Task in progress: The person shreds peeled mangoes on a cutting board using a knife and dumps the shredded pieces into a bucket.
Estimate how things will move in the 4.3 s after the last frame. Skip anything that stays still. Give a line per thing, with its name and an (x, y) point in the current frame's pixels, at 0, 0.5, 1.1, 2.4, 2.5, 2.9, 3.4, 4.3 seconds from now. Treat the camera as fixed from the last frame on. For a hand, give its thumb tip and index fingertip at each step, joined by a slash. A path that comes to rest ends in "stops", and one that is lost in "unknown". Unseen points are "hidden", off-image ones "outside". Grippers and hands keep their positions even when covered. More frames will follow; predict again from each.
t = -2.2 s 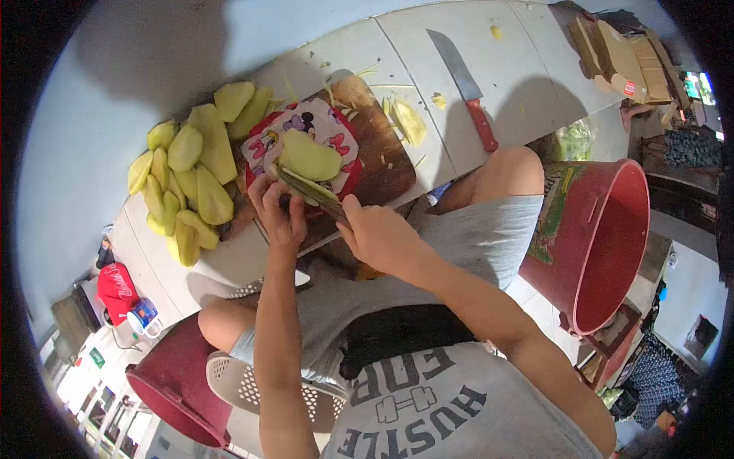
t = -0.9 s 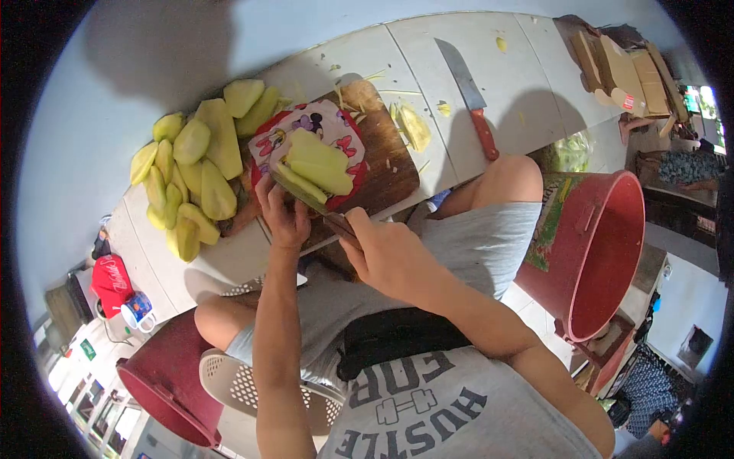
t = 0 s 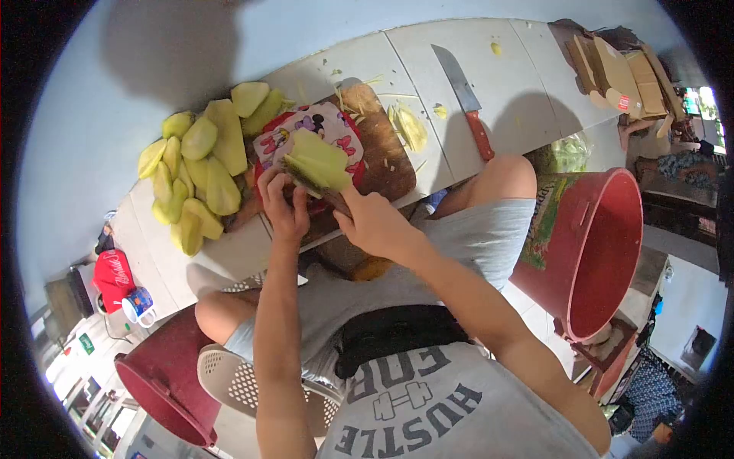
multi-blade shredding knife with brown handle: (321, 192) (332, 187) (407, 169) (405, 186) (410, 185) (399, 184) (390, 187) (336, 170)
bunch of pale green mango slices: (315, 163) (320, 164) (333, 167) (329, 173) (330, 169) (323, 166) (315, 168) (313, 167)
left hand: (302, 186)/(286, 176) (302, 185)/(287, 172) (352, 186)/(337, 140) (346, 188)/(350, 165) (351, 190)/(354, 167) (342, 190)/(349, 172) (341, 189)/(344, 167) (319, 191)/(319, 167)
right hand: (338, 214)/(349, 197) (355, 222)/(367, 205) (419, 204)/(426, 199) (414, 222)/(418, 197) (418, 221)/(423, 198) (411, 220)/(416, 203) (406, 222)/(410, 206) (358, 198)/(370, 185)

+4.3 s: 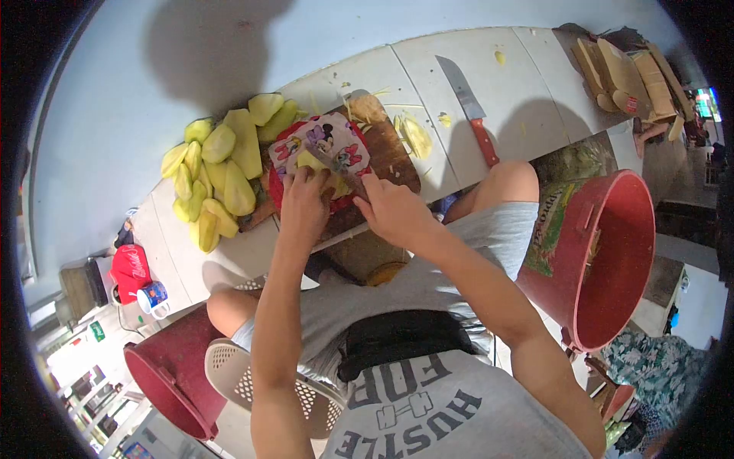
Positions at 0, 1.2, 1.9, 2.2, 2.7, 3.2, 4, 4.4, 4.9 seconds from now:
multi-blade shredding knife with brown handle: (341, 173) (334, 176) (329, 175) (319, 175) (324, 178) (329, 180) stops
left hand: (326, 194)/(326, 172) (325, 197)/(325, 180) (321, 194)/(325, 175) (322, 190)/(319, 172) (322, 197)/(321, 184) (319, 197)/(319, 180) (317, 204)/(318, 186) (318, 205)/(320, 188) (313, 197)/(315, 182)
right hand: (360, 199)/(373, 188) (349, 201)/(360, 184) (349, 193)/(360, 178) (346, 191)/(356, 174) (346, 199)/(356, 185) (351, 200)/(363, 187) (350, 205)/(363, 191) stops

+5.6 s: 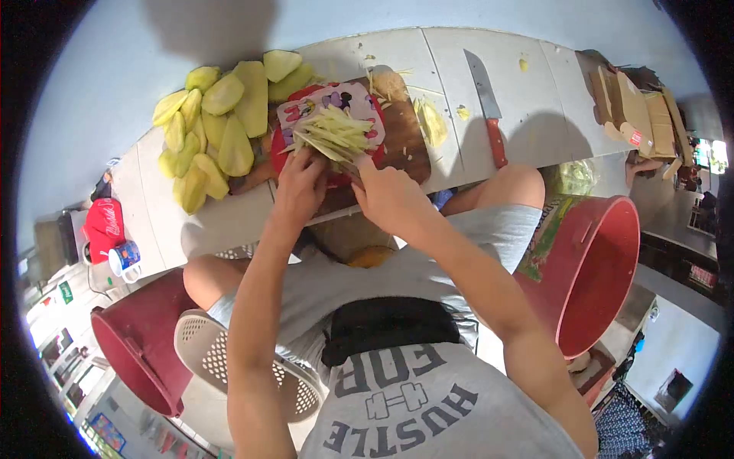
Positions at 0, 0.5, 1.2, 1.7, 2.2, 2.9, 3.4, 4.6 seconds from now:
right hand: (357, 186)/(371, 175) (362, 194)/(377, 180) (356, 193)/(372, 180) (354, 195)/(370, 184) (354, 195)/(368, 183) (351, 194)/(366, 186) (348, 200)/(365, 189) (348, 202)/(362, 190)

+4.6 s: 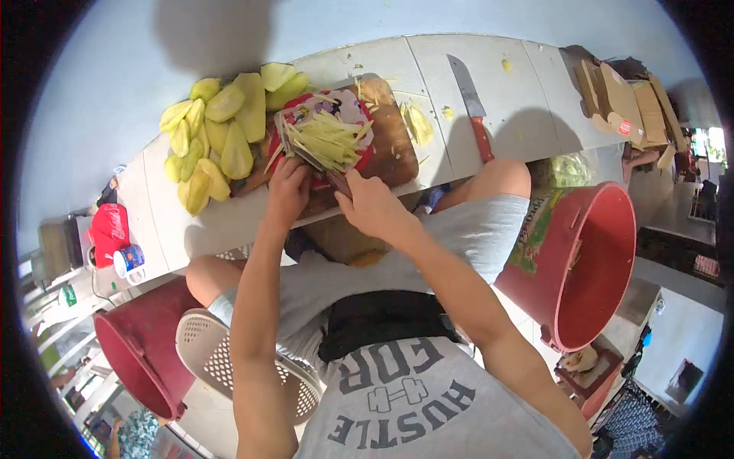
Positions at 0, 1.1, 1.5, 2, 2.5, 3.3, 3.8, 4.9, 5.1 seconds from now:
multi-blade shredding knife with brown handle: (321, 168) (366, 167) (370, 174) (384, 144) (349, 84) (354, 72) (360, 53) (649, 232) (640, 230)
red and white Minnie Mouse cloth pad: (321, 137) (321, 137) (321, 137) (322, 138) (320, 140) (319, 136) (324, 131) (585, 204) (534, 139)
left hand: (308, 178)/(311, 170) (298, 177)/(298, 150) (311, 192)/(333, 163) (293, 157)/(290, 126) (285, 163)/(279, 167) (280, 152)/(285, 134) (276, 154)/(286, 130) (603, 204)/(610, 190) (559, 146)/(566, 124)
right hand: (340, 197)/(352, 186) (382, 201)/(384, 177) (379, 209)/(374, 183) (406, 199)/(414, 174) (365, 122)/(368, 110) (360, 115)/(369, 100) (350, 89)/(376, 87) (623, 249)/(632, 246) (619, 247)/(628, 247)

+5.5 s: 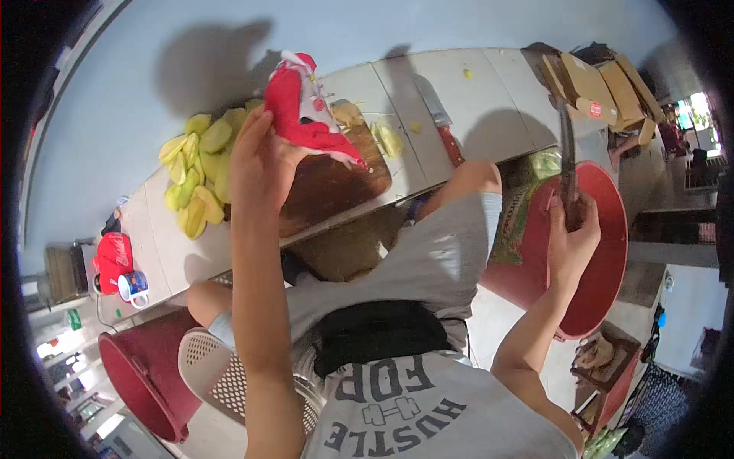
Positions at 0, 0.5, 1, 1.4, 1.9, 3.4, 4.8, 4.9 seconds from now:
multi-blade shredding knife with brown handle: (568, 166) (325, 166) (312, 175) (313, 170) (312, 172) (326, 173) (385, 176) (382, 175)
red and white Minnie Mouse cloth pad: (304, 111) (302, 169) stops
large peeled mango slab: (236, 124) (236, 124) (236, 130) (238, 128) (236, 145) (301, 155) (329, 151) (330, 154)
peeled mango half with squared end: hidden hidden hidden hidden hidden (279, 187) (247, 151) (247, 151)
left hand: (272, 111)/(283, 98) (229, 211)/(221, 207) (252, 152)/(231, 143) (242, 151)/(237, 149) (228, 166)/(234, 168) (263, 196)/(267, 189) (338, 169)/(315, 133) (325, 174)/(320, 135)
right hand: (555, 197)/(568, 190) (344, 194)/(356, 177) (321, 194)/(334, 185) (325, 191)/(338, 184) (325, 193)/(338, 185) (343, 196)/(353, 186) (391, 202)/(399, 193) (391, 202)/(398, 199)

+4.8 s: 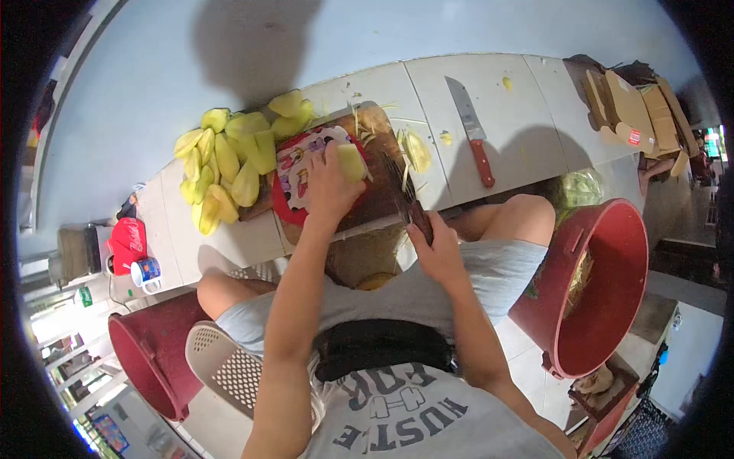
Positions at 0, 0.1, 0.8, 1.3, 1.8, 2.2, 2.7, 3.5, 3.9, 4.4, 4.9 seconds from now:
multi-blade shredding knife with brown handle: (407, 197) (404, 196) (352, 205) (331, 199) (327, 202) (321, 198) (317, 196) (319, 201) (317, 199) (317, 204) (324, 198)
large peeled mango slab: (350, 163) (350, 167) (323, 187) (311, 190) (315, 182) (313, 181) (315, 186) (318, 188) (319, 180) stops
left hand: (358, 181)/(336, 141) (344, 185)/(340, 145) (317, 199)/(306, 186) (305, 194)/(294, 182) (311, 198)/(298, 175) (309, 199)/(296, 177) (308, 196)/(299, 180) (309, 198)/(299, 186) (308, 190)/(300, 180) (316, 196)/(308, 182) (310, 196)/(299, 180)
right hand: (410, 227)/(420, 215) (410, 228)/(418, 223) (361, 233)/(376, 226) (343, 227)/(357, 222) (341, 240)/(359, 234) (339, 235)/(356, 228) (335, 236)/(354, 232) (339, 240)/(356, 236) (337, 234)/(354, 227) (338, 245)/(356, 238) (335, 226)/(351, 219)

